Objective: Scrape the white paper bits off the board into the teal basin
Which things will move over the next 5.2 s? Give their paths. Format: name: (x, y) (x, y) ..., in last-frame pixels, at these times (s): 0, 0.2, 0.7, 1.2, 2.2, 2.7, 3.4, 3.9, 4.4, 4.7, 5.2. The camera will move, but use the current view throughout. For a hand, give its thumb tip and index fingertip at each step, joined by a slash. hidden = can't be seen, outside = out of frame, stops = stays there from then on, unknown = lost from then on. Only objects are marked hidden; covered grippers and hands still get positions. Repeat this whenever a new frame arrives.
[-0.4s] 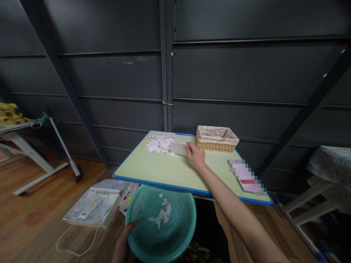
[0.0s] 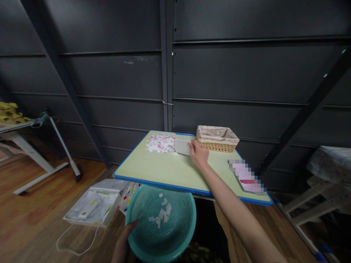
small white paper bits: (175, 153) (174, 154) (175, 154) (176, 155) (176, 158) (176, 159) (172, 163) (172, 158) (172, 160) stops

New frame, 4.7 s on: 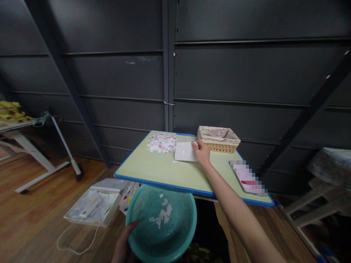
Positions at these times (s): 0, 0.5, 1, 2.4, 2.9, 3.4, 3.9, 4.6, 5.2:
white scraper card: (185, 151) (184, 153) (181, 154) (196, 188) (189, 184) (190, 172) (187, 163) (177, 185) (176, 176)
teal plastic basin: (162, 221) (161, 221) (161, 222) (163, 221) (165, 222) (170, 223) (170, 223) (169, 222) (163, 218)
small white paper bits: (174, 161) (172, 163) (170, 167) (170, 174) (174, 186) (173, 185) (173, 185) (171, 187) hidden
left hand: (142, 220)/(141, 213) (142, 221)/(143, 213) (143, 221)/(143, 216) (143, 219)/(141, 214) (144, 220)/(147, 218) (149, 221)/(152, 217) (147, 220)/(149, 218) (146, 219)/(147, 219) (144, 215)/(140, 207)
right hand: (193, 143)/(191, 145) (191, 144)/(189, 146) (187, 146)/(187, 148) (173, 173)/(170, 172) (175, 168)/(172, 170) (177, 158)/(185, 165) (192, 152)/(197, 157) (186, 188)/(185, 190) (185, 179)/(183, 181)

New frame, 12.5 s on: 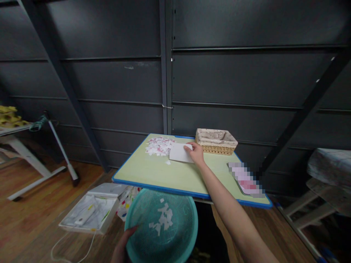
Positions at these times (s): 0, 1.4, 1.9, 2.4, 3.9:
white scraper card: (180, 153) (180, 152) (180, 153) (174, 163) (172, 152)
small white paper bits: (168, 162) (170, 160) (168, 164) (163, 173) hidden
right hand: (185, 147)/(184, 146) (184, 147)/(183, 146) (184, 147)/(184, 147) (178, 159)/(180, 157) (177, 150)/(176, 148)

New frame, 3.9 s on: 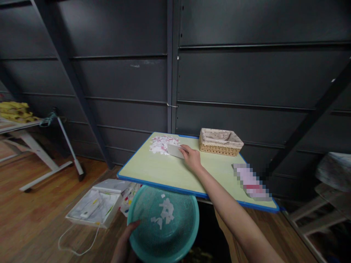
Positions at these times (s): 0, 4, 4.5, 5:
white scraper card: (176, 151) (166, 149) (166, 149) (170, 152)
right hand: (181, 149)/(180, 147) (169, 144)/(168, 142) (170, 145)/(168, 143) (175, 149)/(174, 146)

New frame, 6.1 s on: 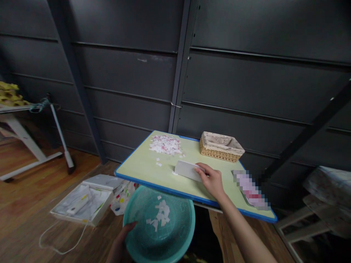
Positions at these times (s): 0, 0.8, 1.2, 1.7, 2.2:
white scraper card: (188, 171) (191, 169) (194, 169) (194, 171) (200, 173)
small white paper bits: (174, 173) (179, 170) (180, 169) (180, 169) (185, 172)
right hand: (198, 169)/(194, 167) (199, 169)/(196, 167) (204, 169)/(202, 167) (204, 171)/(201, 168) (211, 173)/(209, 170)

